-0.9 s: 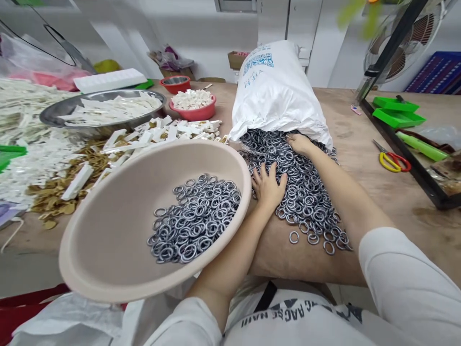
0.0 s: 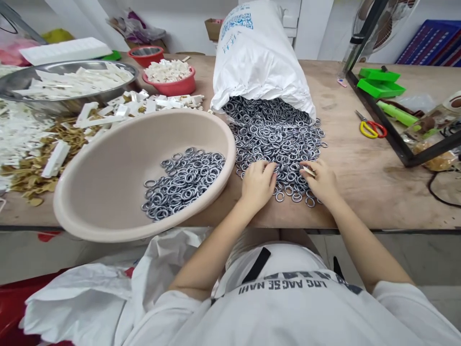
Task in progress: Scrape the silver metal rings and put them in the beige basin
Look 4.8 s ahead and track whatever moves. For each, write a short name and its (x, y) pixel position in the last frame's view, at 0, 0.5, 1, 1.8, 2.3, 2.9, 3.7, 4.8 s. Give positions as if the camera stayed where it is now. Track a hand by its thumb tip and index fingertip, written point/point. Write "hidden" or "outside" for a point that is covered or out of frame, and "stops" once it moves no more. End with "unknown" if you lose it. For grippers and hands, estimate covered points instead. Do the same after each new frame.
small scraping knife with pale handle: (308, 171) (298, 185) (292, 199) (282, 206) (271, 204) (281, 210) (278, 214) (292, 199)
silver metal ring: hidden (285, 192) (279, 202) (277, 201) (240, 202) hidden hidden hidden
silver metal ring: hidden hidden hidden hidden hidden (273, 205) (272, 205) (265, 216)
left hand: (274, 173)/(275, 165) (285, 186)/(286, 192) (279, 195)/(280, 207) (277, 195)/(276, 209) (239, 196)/(243, 190) (271, 203)/(273, 214) (272, 199)/(271, 213) (265, 201)/(270, 206)
right hand: (303, 170)/(300, 164) (287, 186)/(290, 191) (280, 196)/(278, 196) (281, 207)/(284, 213) (271, 207)/(271, 203) (270, 212)/(271, 201) (274, 219)/(281, 219) (279, 201)/(280, 205)

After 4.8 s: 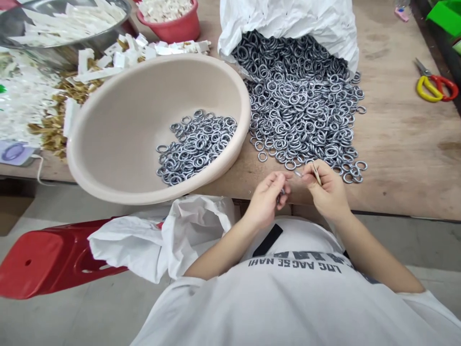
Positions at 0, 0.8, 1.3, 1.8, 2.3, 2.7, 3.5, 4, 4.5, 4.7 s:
small scraping knife with pale handle: (316, 174) (314, 190) (312, 180) (294, 197) (303, 172) (293, 167) (294, 191) (290, 193) (260, 161) (288, 163)
silver metal ring: (282, 191) hidden hidden hidden hidden (253, 198) hidden hidden hidden hidden
silver metal ring: (298, 175) (298, 191) (297, 197) (288, 190) (281, 195) (259, 186) hidden hidden hidden hidden
silver metal ring: hidden hidden hidden hidden hidden hidden (282, 187) (283, 188) (244, 187) hidden
left hand: (283, 175)/(287, 180) (297, 180)/(295, 196) (296, 185)/(295, 201) (286, 178)/(286, 198) (280, 180)/(282, 202) (261, 173)/(264, 177) (282, 177)/(280, 194) (285, 182)/(281, 200) (243, 180)/(249, 176) (257, 178)/(260, 178)
right hand: (300, 176)/(299, 180) (296, 204)/(294, 181) (298, 187)/(299, 188) (290, 203)/(302, 209) (299, 174)/(301, 182) (290, 170)/(290, 170) (286, 195)/(289, 191) (290, 193)/(294, 197) (266, 162)/(266, 159) (275, 167)/(276, 172)

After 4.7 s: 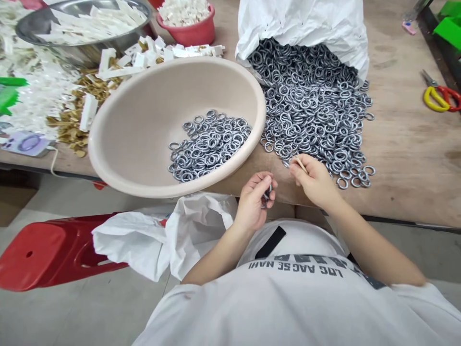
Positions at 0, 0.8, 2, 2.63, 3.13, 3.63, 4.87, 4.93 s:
small scraping knife with pale handle: (300, 164) (314, 193) (299, 164) (305, 170) (319, 179) (316, 177) (312, 179) (312, 178)
silver metal ring: (294, 163) (297, 195) (276, 193) hidden hidden hidden hidden hidden
silver metal ring: hidden hidden hidden (292, 175) (301, 177) (299, 182) (283, 189) (284, 190)
left hand: (272, 177)/(273, 177) (297, 184)/(297, 202) (274, 179)/(280, 196) (287, 176)/(285, 175) (297, 179)/(295, 180) (300, 179)/(296, 185) (305, 189)/(296, 177) (305, 189)/(299, 177)
right hand: (288, 167)/(288, 172) (307, 196)/(310, 199) (291, 170)/(293, 166) (295, 172)/(296, 178) (301, 183)/(306, 183) (308, 182)/(309, 185) (300, 179)/(298, 184) (301, 179)/(302, 182)

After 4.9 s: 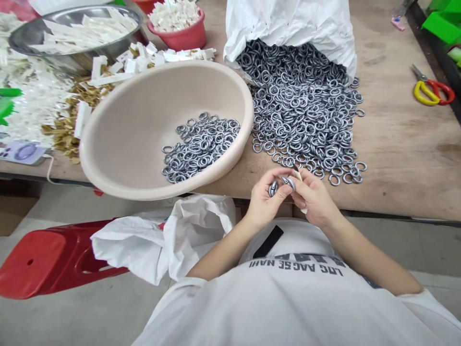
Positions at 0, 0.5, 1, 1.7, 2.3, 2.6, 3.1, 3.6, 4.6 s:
small scraping knife with pale handle: (300, 176) (303, 177) (289, 191) (289, 157) (309, 173) (307, 176) (303, 195) (312, 200) (309, 198)
silver metal ring: (289, 184) (283, 185) (283, 184) (270, 177) hidden hidden hidden hidden hidden
silver metal ring: hidden hidden hidden hidden (291, 178) (294, 188) (291, 197) (307, 192) (288, 212)
left hand: (293, 187)/(288, 175) (282, 179)/(280, 190) (283, 183)/(280, 193) (270, 175)/(271, 167) (286, 170)/(287, 174) (292, 181)/(292, 189) (292, 183)/(291, 192) (307, 185)/(303, 196) (287, 203)/(288, 217)
right hand: (289, 177)/(291, 180) (292, 183)/(288, 180) (289, 188)/(297, 195) (289, 158)/(291, 159) (298, 171)/(298, 180) (297, 173)/(296, 187) (299, 203)/(302, 205) (310, 209)/(324, 216) (303, 205)/(309, 211)

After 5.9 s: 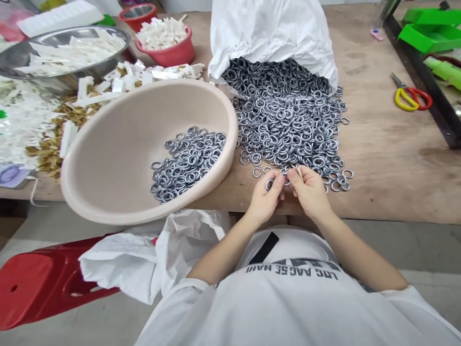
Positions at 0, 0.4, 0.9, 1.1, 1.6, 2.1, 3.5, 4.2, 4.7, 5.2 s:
small scraping knife with pale handle: (299, 173) (295, 182) (286, 196) (287, 197) (300, 177) (188, 134) (286, 193) (293, 176) (289, 184) (284, 196)
silver metal ring: (286, 178) (282, 185) (279, 189) (279, 189) (284, 196) hidden hidden hidden hidden hidden
silver metal ring: hidden hidden hidden hidden hidden hidden hidden (274, 183) (283, 195) (275, 190)
left hand: (283, 175)/(284, 183) (282, 179)/(283, 191) (277, 181)/(278, 197) (278, 181)/(279, 198) (283, 189)/(283, 203) (170, 149)/(168, 144) (269, 168)/(268, 166) (276, 185)/(275, 184) (280, 185)/(281, 191) (274, 181)/(276, 192)
right hand: (288, 171)/(290, 182) (283, 184)/(284, 176) (282, 202)/(288, 202) (281, 204)/(290, 205) (294, 182)/(292, 184) (175, 145)/(170, 132) (282, 198)/(280, 195) (286, 178)/(284, 176) (278, 189)/(279, 182) (283, 200)/(286, 200)

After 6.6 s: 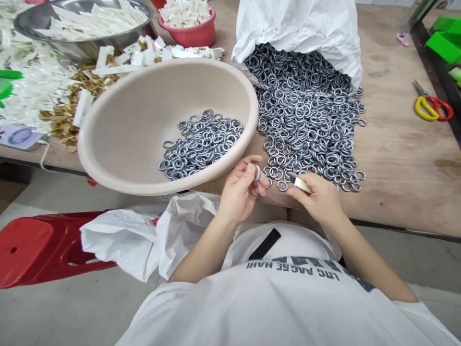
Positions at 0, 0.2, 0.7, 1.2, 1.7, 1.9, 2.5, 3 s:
small scraping knife with pale handle: (300, 185) (286, 191) (302, 191) (294, 194) (296, 195) (300, 189) (296, 195) (300, 190)
silver metal ring: (256, 173) (248, 179) hidden hidden hidden hidden hidden (261, 196)
silver metal ring: hidden hidden (292, 187) (291, 187) (293, 187) (293, 191) (291, 188) (267, 183)
left hand: (258, 166)/(262, 164) (248, 169)/(252, 167) (292, 185)/(290, 201) (290, 179)/(287, 197) (293, 181)/(287, 202) (293, 182)/(289, 204) (292, 181)/(286, 204) (269, 179)/(276, 174)
right hand: (292, 188)/(295, 184) (288, 191)/(285, 190) (290, 192)/(294, 185) (293, 200)/(299, 204) (294, 198)/(302, 203) (297, 195)/(299, 200) (294, 199)/(301, 205) (299, 192)/(301, 190)

